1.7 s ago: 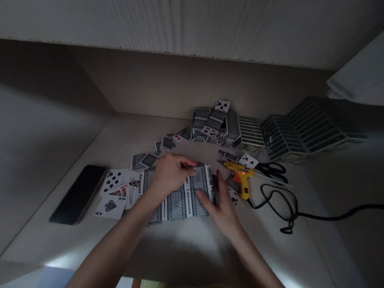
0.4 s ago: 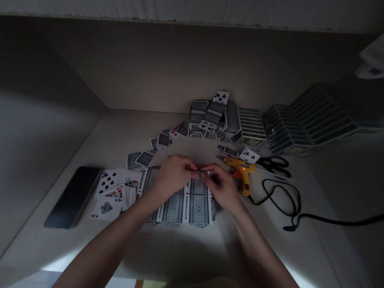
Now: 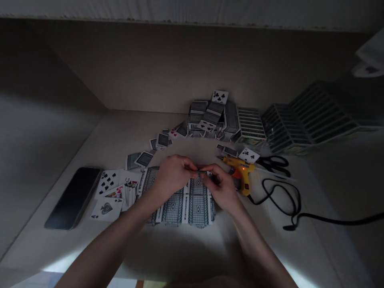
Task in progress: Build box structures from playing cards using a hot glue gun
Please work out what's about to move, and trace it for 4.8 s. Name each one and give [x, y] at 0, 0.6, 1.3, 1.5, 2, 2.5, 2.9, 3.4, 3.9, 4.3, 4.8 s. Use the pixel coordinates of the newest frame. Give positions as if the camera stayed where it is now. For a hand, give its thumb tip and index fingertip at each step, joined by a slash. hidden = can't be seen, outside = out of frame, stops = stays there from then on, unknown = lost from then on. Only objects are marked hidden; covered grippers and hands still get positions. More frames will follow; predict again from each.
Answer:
right hand: [202, 174]/[199, 172] [202, 174]/[200, 173] [202, 176]/[200, 172] [202, 176]/[201, 172] [207, 167]/[200, 172] [203, 178]/[201, 172] [206, 171]/[201, 172] [207, 168]/[201, 171] [203, 168]/[201, 172] stops

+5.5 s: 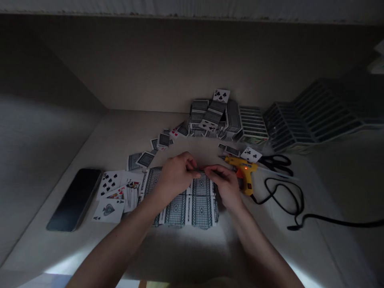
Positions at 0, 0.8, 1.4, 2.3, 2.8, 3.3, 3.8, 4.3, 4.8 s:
right hand: [206, 171]/[204, 171] [206, 171]/[205, 171] [206, 171]/[205, 172] [211, 169]/[208, 172] [204, 169]/[205, 172] [202, 169]/[204, 173] [201, 169]/[202, 172] [215, 165]/[206, 169] [218, 165]/[220, 171]

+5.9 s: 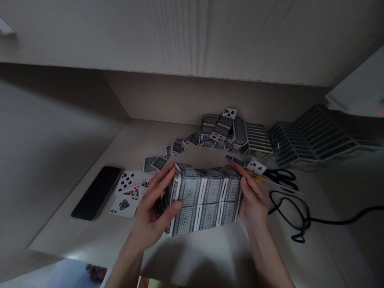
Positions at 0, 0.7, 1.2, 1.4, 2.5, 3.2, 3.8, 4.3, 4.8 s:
box made of playing cards: [204, 200] [200, 198] [193, 196] [195, 201] [190, 185] [185, 176] [183, 177] [180, 177] [185, 183]
left hand: [178, 201]/[174, 172] [171, 183]/[169, 165] [166, 182]/[161, 165] [179, 212]/[169, 168] [163, 196]/[161, 169] [157, 179]/[157, 167] [150, 177]/[151, 169] [150, 175]/[150, 172] [159, 189]/[150, 167]
right hand: [243, 179]/[238, 168] [241, 175]/[232, 167] [227, 183]/[222, 175] [230, 181]/[221, 177] [229, 184]/[226, 179] [253, 189]/[254, 189] [252, 191]/[253, 191] [245, 191]/[255, 186] [253, 186]/[258, 179]

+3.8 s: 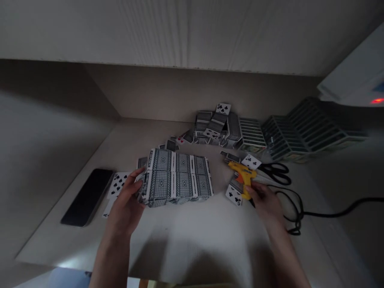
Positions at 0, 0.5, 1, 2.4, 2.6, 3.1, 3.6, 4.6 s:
box made of playing cards: [177, 176] [174, 177] [179, 183] [188, 180] [187, 178] [187, 175] [185, 174] [181, 180]
yellow hot glue gun: [245, 176] [244, 175] [244, 175] [256, 177] stops
left hand: [142, 179]/[144, 170] [142, 176]/[143, 173] [151, 191]/[141, 169] [142, 175]/[156, 164] [142, 172]/[152, 164] [143, 171]/[153, 161] [141, 174]/[148, 165] [141, 176]/[146, 165]
right hand: [248, 186]/[249, 185] [241, 186]/[250, 180] [247, 182]/[252, 174] [232, 169]/[225, 158] [231, 172]/[225, 158] [230, 176]/[229, 159] [227, 183]/[230, 157] [219, 196]/[227, 162]

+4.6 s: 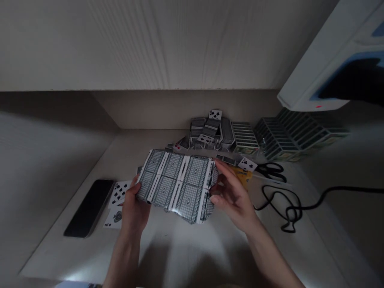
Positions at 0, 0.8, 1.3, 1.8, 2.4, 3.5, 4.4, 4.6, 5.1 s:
box made of playing cards: [177, 185] [175, 185] [172, 179] [169, 179] [169, 178] [190, 170] [191, 197] stops
ace of spades playing card: [115, 218] [115, 218] [115, 218] [115, 218] [115, 218] [115, 218] [122, 214] [118, 214] hidden
left hand: [139, 184]/[144, 173] [138, 183]/[139, 173] [132, 177]/[130, 166] [129, 175]/[131, 172] [126, 176]/[128, 168] [146, 191]/[146, 190] [149, 205]/[148, 196] [146, 205]/[148, 197] [137, 202]/[138, 196]
right hand: [211, 198]/[217, 165] [214, 199]/[218, 166] [216, 185]/[218, 170] [211, 196]/[216, 167] [215, 193]/[215, 170] [192, 191]/[209, 155] [219, 192]/[212, 177] [219, 190]/[214, 183] [221, 192]/[216, 187]

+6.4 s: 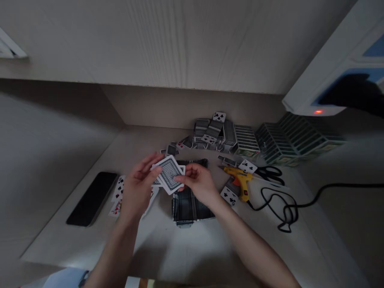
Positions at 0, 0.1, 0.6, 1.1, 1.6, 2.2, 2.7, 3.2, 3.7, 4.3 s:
box made of playing cards: [193, 194] [193, 194] [193, 194] [194, 187] [195, 171] [192, 168] [195, 173] [197, 179] [192, 169] [188, 164]
queen of hearts playing card: [170, 174] [175, 172] [214, 167] [223, 174] [227, 154] [229, 149] [221, 160] [222, 173] [254, 139] [235, 144]
ace of spades playing card: [156, 176] [159, 175] [139, 185] [135, 185] [135, 185] [135, 185] [135, 185] [135, 185] [135, 185] hidden
left hand: [163, 167]/[159, 156] [168, 172]/[166, 163] [137, 183]/[132, 175] [197, 218]/[196, 218] [200, 168]/[196, 166] [197, 153]/[193, 162] [200, 155]/[197, 163] [206, 157]/[206, 163] [194, 147]/[194, 154] [188, 142]/[186, 152]
right hand: [172, 175]/[180, 174] [177, 173]/[184, 173] [222, 168]/[222, 164] [233, 177]/[229, 174] [233, 156]/[236, 153] [234, 151]/[233, 160] [225, 158]/[228, 169] [231, 167]/[228, 175] [256, 143]/[255, 151] [234, 148]/[237, 147]

